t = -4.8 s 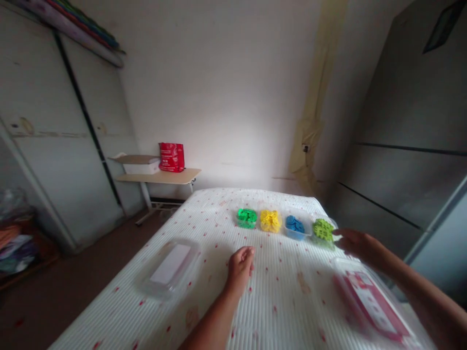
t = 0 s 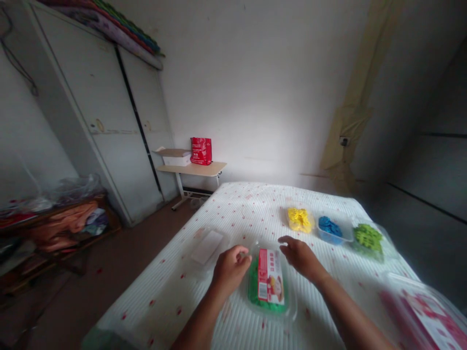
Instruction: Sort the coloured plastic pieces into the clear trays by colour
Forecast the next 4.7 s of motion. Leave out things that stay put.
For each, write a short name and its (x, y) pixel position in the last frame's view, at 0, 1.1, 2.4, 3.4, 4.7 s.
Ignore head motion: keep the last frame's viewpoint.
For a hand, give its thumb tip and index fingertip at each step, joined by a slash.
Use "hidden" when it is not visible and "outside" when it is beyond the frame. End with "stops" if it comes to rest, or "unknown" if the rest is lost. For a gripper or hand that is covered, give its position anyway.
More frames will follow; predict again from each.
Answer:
clear tray of dark green pieces: (268, 284) (266, 283) (279, 280) (356, 300) (354, 299)
clear tray of yellow pieces: (299, 220) (299, 220) (299, 220) (299, 220) (259, 224)
clear tray of blue pieces: (330, 229) (330, 229) (330, 229) (330, 229) (284, 234)
clear tray of lime green pieces: (369, 239) (369, 239) (369, 239) (369, 239) (310, 224)
clear lid with red picture label: (269, 275) (267, 274) (278, 272) (353, 290) (355, 294)
left hand: (249, 257)/(248, 254) (255, 243)/(252, 249) (262, 246)/(261, 245) (332, 288)/(328, 263) (271, 239)/(274, 243)
right hand: (284, 247)/(278, 243) (279, 246)/(285, 254) (295, 248)/(291, 247) (398, 245)/(392, 239) (327, 235)/(323, 216)

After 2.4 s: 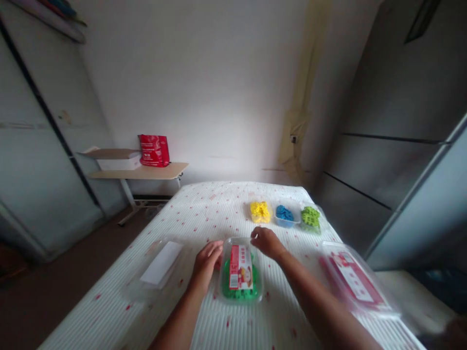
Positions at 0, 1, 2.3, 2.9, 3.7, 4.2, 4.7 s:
clear tray of dark green pieces: (241, 275) (303, 272) (301, 272) (301, 272) (292, 246) (314, 226) (316, 233)
clear tray of yellow pieces: (260, 212) (260, 212) (222, 224) (206, 243) stops
clear tray of blue pieces: (285, 215) (285, 215) (246, 229) (236, 246) stops
clear tray of lime green pieces: (310, 218) (310, 218) (269, 215) (253, 212) stops
clear lid with red picture label: (241, 267) (301, 265) (303, 267) (303, 267) (293, 241) (313, 221) (317, 226)
left hand: (224, 246)/(224, 245) (285, 268)/(283, 247) (234, 237)/(238, 240) (220, 262)/(225, 266) (218, 272)/(226, 262) (219, 270)/(224, 262) (215, 271)/(223, 261)
right hand: (256, 240)/(253, 240) (329, 220)/(326, 216) (283, 222)/(280, 206) (265, 216)/(263, 205) (300, 227)/(292, 225) (318, 210)/(312, 207) (321, 212)/(314, 211)

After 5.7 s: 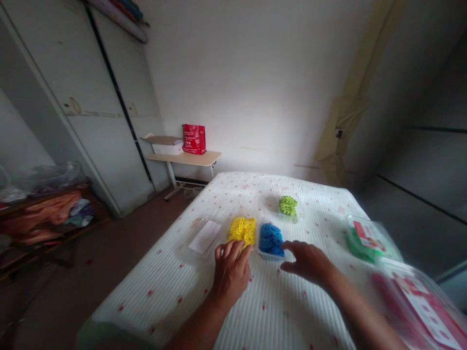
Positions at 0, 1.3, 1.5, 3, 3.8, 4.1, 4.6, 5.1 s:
clear tray of yellow pieces: (242, 233) (255, 258) stops
clear tray of blue pieces: (271, 240) (261, 210) stops
clear lid with pink picture label: (205, 236) (205, 236) (205, 236) (200, 234) (259, 244) (256, 252) stops
left hand: (246, 259)/(254, 248) (265, 296)/(269, 289) (224, 254)/(227, 245) (197, 246)/(201, 234) (240, 256)/(237, 244) (237, 264)/(233, 260) (237, 229)/(235, 230) (243, 226)/(239, 237)
right hand: (286, 264)/(283, 249) (277, 228)/(277, 213) (286, 239)/(283, 229) (287, 241)/(282, 240) (274, 224)/(269, 217) (268, 230)/(263, 227) (269, 225)/(270, 233) (270, 229)/(273, 237)

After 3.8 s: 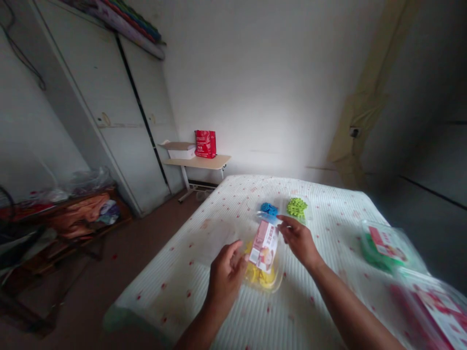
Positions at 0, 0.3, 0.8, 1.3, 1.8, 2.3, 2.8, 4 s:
clear tray of yellow pieces: (262, 266) (262, 266) (259, 262) (258, 261) (259, 262) (260, 261) (262, 261) (334, 253)
clear lid with pink picture label: (264, 245) (262, 254) (260, 254) (260, 252) (260, 253) (261, 254) (262, 253) (335, 243)
left hand: (244, 256)/(242, 244) (242, 264)/(239, 260) (243, 230)/(242, 231) (249, 227)/(245, 239) (248, 229)/(246, 238) (249, 229)/(246, 239) (250, 228)/(248, 239) (317, 246)/(305, 250)
right hand: (279, 226)/(274, 219) (274, 232)/(269, 229) (275, 227)/(276, 235) (276, 231)/(279, 240) (274, 230)/(279, 240) (274, 230)/(278, 240) (278, 231)/(273, 230) (334, 311)/(328, 317)

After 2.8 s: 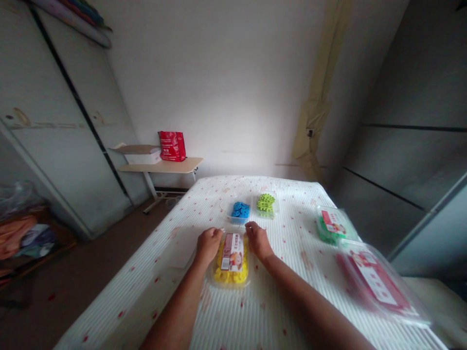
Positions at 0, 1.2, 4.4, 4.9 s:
clear tray of yellow pieces: (232, 261) (292, 239) (310, 198) (310, 198)
clear tray of blue pieces: (241, 211) (241, 211) (241, 258) (240, 258)
clear lid with pink picture label: (232, 253) (294, 230) (312, 193) (312, 193)
left hand: (221, 230)/(219, 241) (280, 236)/(271, 242) (226, 275)/(231, 266) (192, 263)/(183, 245)
right hand: (248, 228)/(244, 228) (296, 290)/(292, 297) unknown

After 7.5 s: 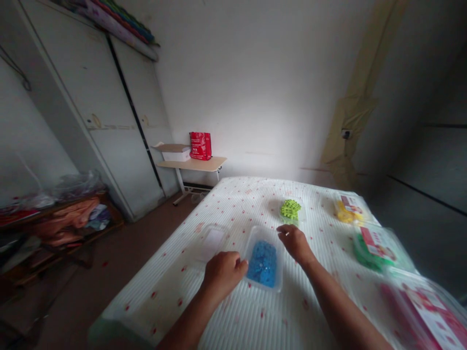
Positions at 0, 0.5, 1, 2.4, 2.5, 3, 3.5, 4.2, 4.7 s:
clear tray of blue pieces: (262, 263) (262, 264) (262, 263) (264, 263) (264, 263) (264, 263) (275, 268) (330, 238) hidden
plain clear plastic lid: (263, 258) (263, 258) (263, 258) (265, 258) (265, 259) (266, 258) (280, 264) (337, 234) hidden
left hand: (244, 261)/(237, 273) (256, 226)/(253, 233) (256, 229)/(257, 234) (251, 255)/(251, 251) (252, 255)/(253, 252) (252, 257)/(247, 266) (265, 276)/(257, 279) (325, 242)/(317, 244) unknown
right hand: (281, 233)/(276, 232) (282, 231)/(286, 241) (281, 233)/(281, 241) (281, 259)/(279, 257) (281, 259)/(279, 258) (286, 255)/(281, 254) (299, 297)/(293, 289) (360, 308)/(342, 305) (353, 309)/(341, 312)

